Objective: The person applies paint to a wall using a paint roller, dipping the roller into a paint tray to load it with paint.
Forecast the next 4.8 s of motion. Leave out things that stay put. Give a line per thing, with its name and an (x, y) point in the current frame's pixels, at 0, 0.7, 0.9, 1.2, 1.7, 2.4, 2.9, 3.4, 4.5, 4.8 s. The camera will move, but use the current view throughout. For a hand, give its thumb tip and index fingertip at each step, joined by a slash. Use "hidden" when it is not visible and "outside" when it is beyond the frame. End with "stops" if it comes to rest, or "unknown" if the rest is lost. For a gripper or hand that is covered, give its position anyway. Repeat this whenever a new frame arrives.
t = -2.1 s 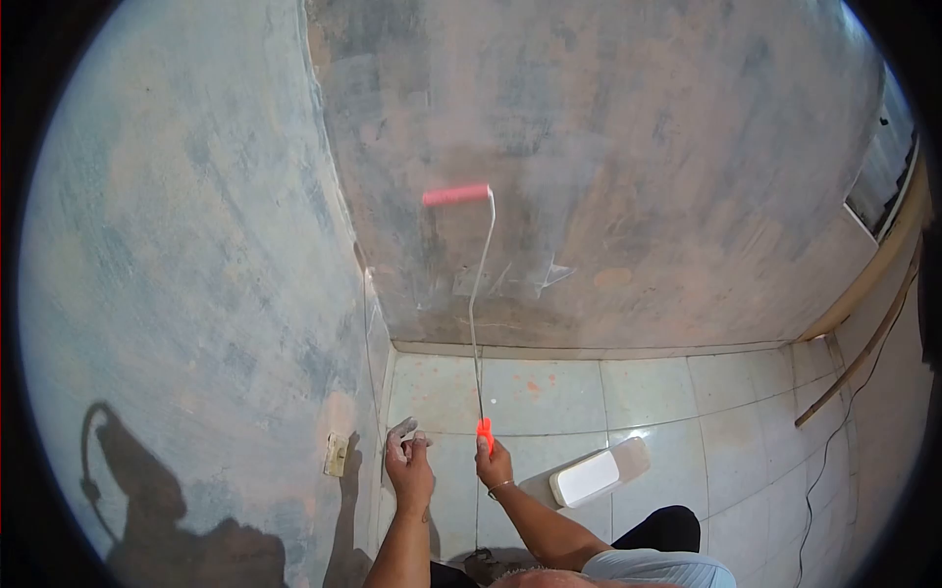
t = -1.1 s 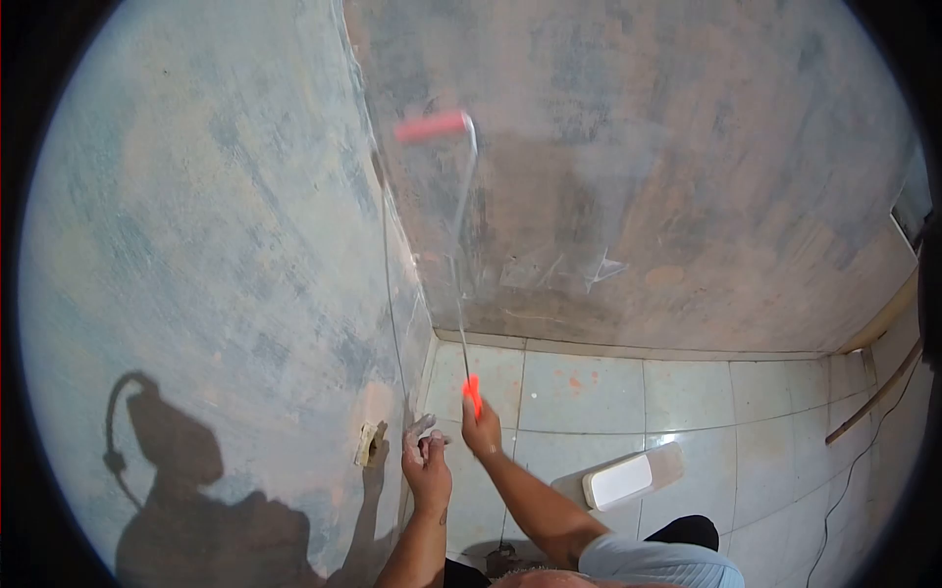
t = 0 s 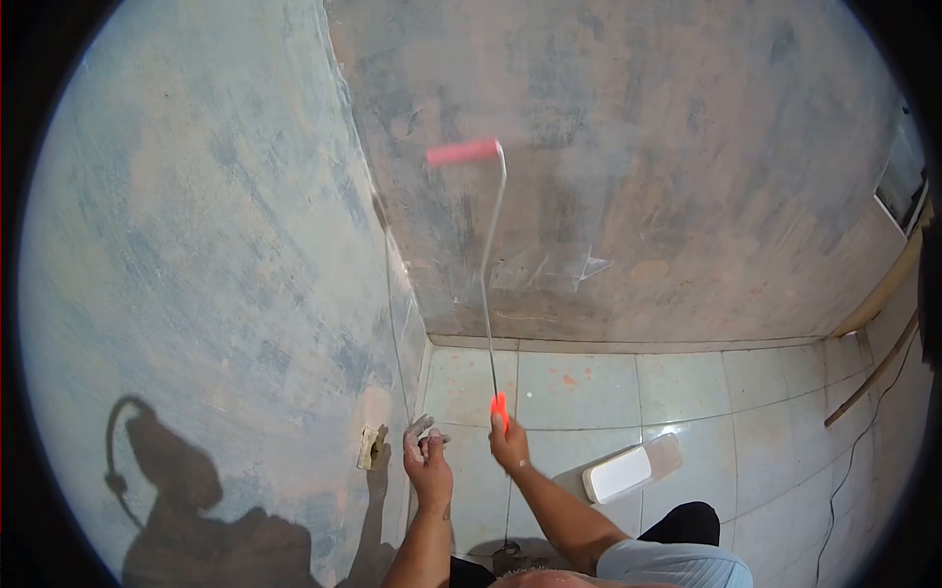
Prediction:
pink paint roller with orange handle: (483, 279) (459, 332) (412, 263) (441, 354) (448, 383) (479, 372) (443, 299) (429, 300) (434, 289) (467, 223)
left hand: (433, 433)/(428, 421) (440, 448)/(434, 435) (449, 447)/(441, 433) (443, 448)/(436, 434) (444, 451)/(437, 437) (436, 481)/(429, 479) outside/(385, 575) outside/(360, 575) outside/(375, 581) outside/(362, 567)
right hand: (494, 416)/(492, 407) (479, 443)/(479, 442) (452, 397)/(452, 400) (468, 454)/(467, 457) (470, 482)/(472, 487) (468, 423)/(460, 449) (429, 311)/(421, 333) (417, 308)/(412, 326) (422, 291)/(416, 309) (456, 250)/(440, 292)

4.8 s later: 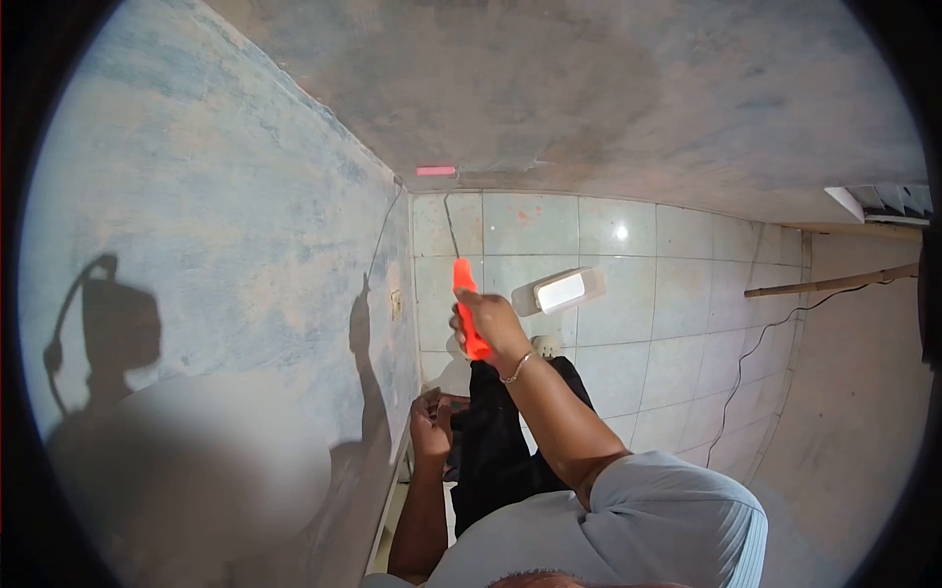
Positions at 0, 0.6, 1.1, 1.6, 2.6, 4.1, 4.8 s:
pink paint roller with orange handle: (459, 262) (458, 238) (468, 236) (446, 227) (456, 225) (532, 262) (496, 232)
left hand: (447, 402)/(440, 393) (451, 401)/(445, 395) (462, 394)/(456, 386) (455, 396)/(449, 391) (463, 379)/(456, 373) (478, 369)/(472, 365) (479, 366)/(472, 362)
right hand: (458, 281)/(456, 305) (450, 250)/(449, 264) (461, 247)/(459, 260) (436, 234)/(437, 241) (450, 231)/(447, 244) (539, 306)/(533, 325) (491, 242)/(492, 254)

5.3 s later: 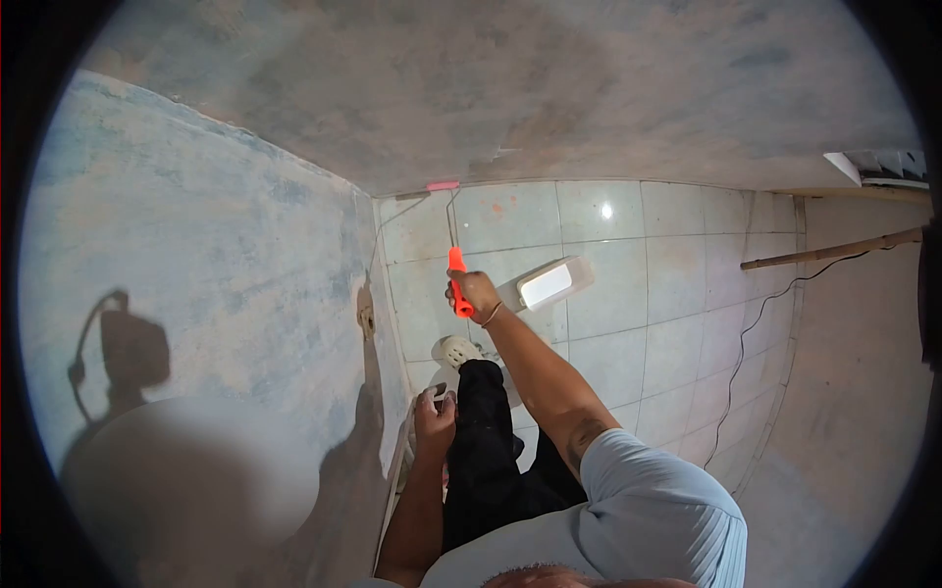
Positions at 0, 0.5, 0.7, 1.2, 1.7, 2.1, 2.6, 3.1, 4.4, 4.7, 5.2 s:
pink paint roller with orange handle: (455, 248) (452, 246) (475, 282) (481, 257) (534, 307) (550, 272) (502, 230) (506, 230) (540, 239) (611, 280) (528, 230)
left hand: (446, 397)/(441, 390) (449, 397)/(441, 392) (447, 392)/(439, 390) (460, 387)/(451, 383) (483, 374)/(473, 371) (459, 399)/(450, 396) (466, 391)/(460, 389) (460, 391)/(452, 388) (467, 372)/(460, 367) (458, 408)/(451, 405) (456, 404)/(448, 399)
right hand: (449, 269)/(451, 280) (449, 271)/(450, 284) (482, 336)/(478, 358) (480, 287)/(483, 307) (553, 381)/(549, 405) (556, 322)/(552, 345) (492, 246)/(493, 257) (501, 250)/(502, 262) (535, 261)/(536, 276) (623, 336)/(616, 356) (524, 243)/(525, 254)

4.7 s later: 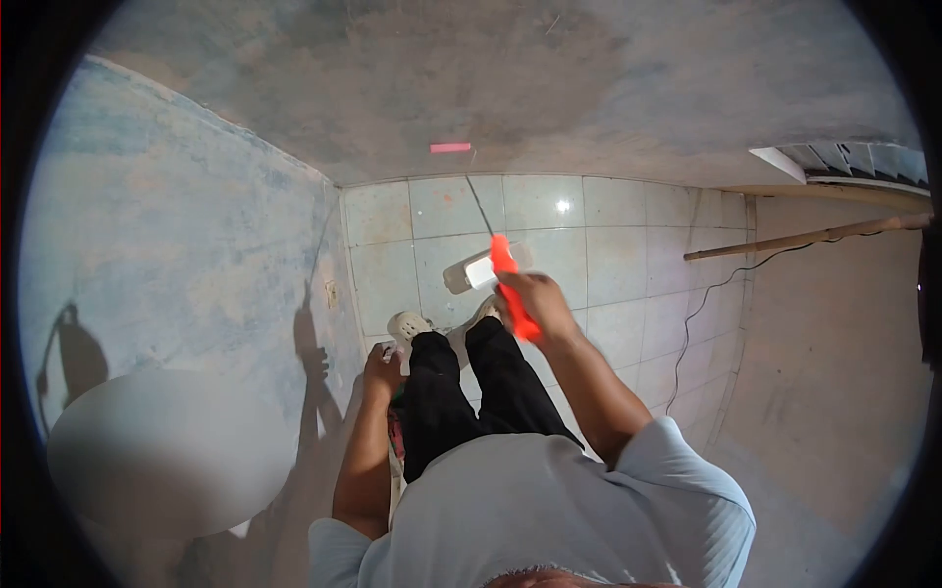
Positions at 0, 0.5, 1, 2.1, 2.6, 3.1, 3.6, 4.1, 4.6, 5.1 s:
pink paint roller with orange handle: (495, 237) (462, 213) (468, 212) (582, 322) (447, 215) (425, 229) (419, 446) (369, 216) (349, 218) (260, 263)
left hand: (400, 349)/(395, 350) (401, 353)/(395, 351) (407, 347)/(401, 345) (383, 342)/(376, 338) (386, 361)/(377, 356) (387, 358)/(379, 354) (360, 365)/(354, 361) (370, 405)/(365, 402) (357, 399)/(354, 396) (357, 421)/(351, 414)
right hand: (504, 275)/(501, 291) (459, 223)/(459, 233) (463, 225)/(464, 233) (630, 402)/(616, 421) (449, 224)/(451, 234) (440, 241)/(445, 254) (558, 518)/(521, 528) (368, 219)/(374, 227) (347, 224)/(350, 232) (273, 290)/(280, 304)

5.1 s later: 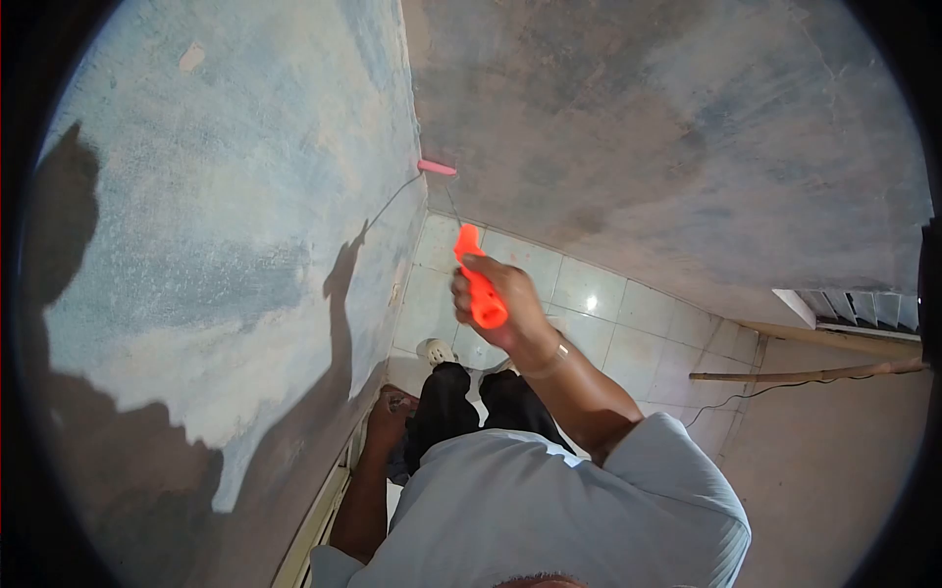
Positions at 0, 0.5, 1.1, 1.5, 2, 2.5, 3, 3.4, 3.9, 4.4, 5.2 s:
pink paint roller with orange handle: (467, 235) (534, 318) (592, 370) (592, 357) (511, 279) (451, 217) (480, 193) (447, 207) (481, 174) (535, 164) (658, 358)
left hand: (408, 401)/(399, 395) (412, 404)/(402, 400) (500, 409)/(487, 400) (477, 445)/(460, 439) (440, 465)/(433, 464) (394, 435)/(392, 439) (380, 432)/(383, 437) unknown
right hand: (470, 257)/(464, 270) (564, 389)/(541, 400) (623, 429)/(616, 433) (603, 391)/(602, 398) (513, 294)/(516, 295) (449, 218)/(452, 221) (487, 206)/(490, 216) (438, 205)/(441, 208) (491, 181)/(488, 192) (572, 194)/(557, 199) (661, 417)/(669, 403)

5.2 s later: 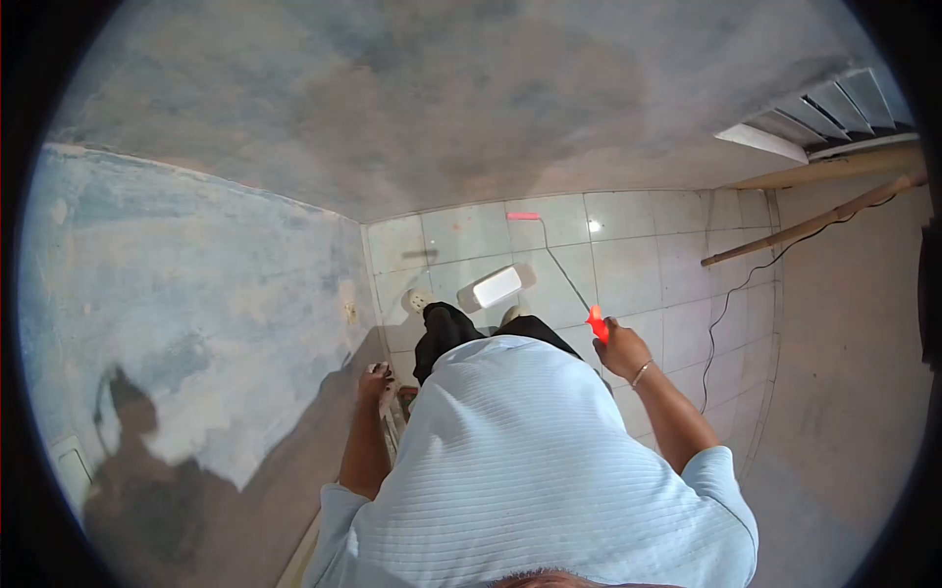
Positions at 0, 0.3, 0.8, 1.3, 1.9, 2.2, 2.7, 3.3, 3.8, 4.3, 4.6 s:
pink paint roller with orange handle: (568, 278) (562, 285) (492, 234) (462, 231) (450, 231) (456, 227) (451, 241) (480, 263) (565, 362) (587, 420) (568, 406)
left hand: (385, 363)/(387, 366) (407, 390)/(405, 391) (414, 453)/(412, 453) (391, 426)/(394, 427) (379, 413)/(383, 416) (383, 396)/(386, 399) (393, 372)/(397, 377) (382, 377)/(383, 377) (390, 346)/(391, 345) (407, 410)/(396, 401) (411, 434)/(404, 428)
right hand: (597, 343)/(607, 322) (578, 326)/(585, 311) (493, 255)/(498, 259) (477, 261)/(479, 252) (463, 262)/(469, 248) (459, 244)/(467, 230) (475, 303)/(485, 275) (502, 334)/(512, 310) (568, 424)/(569, 415) (586, 458)/(583, 456) (568, 439)/(565, 442)

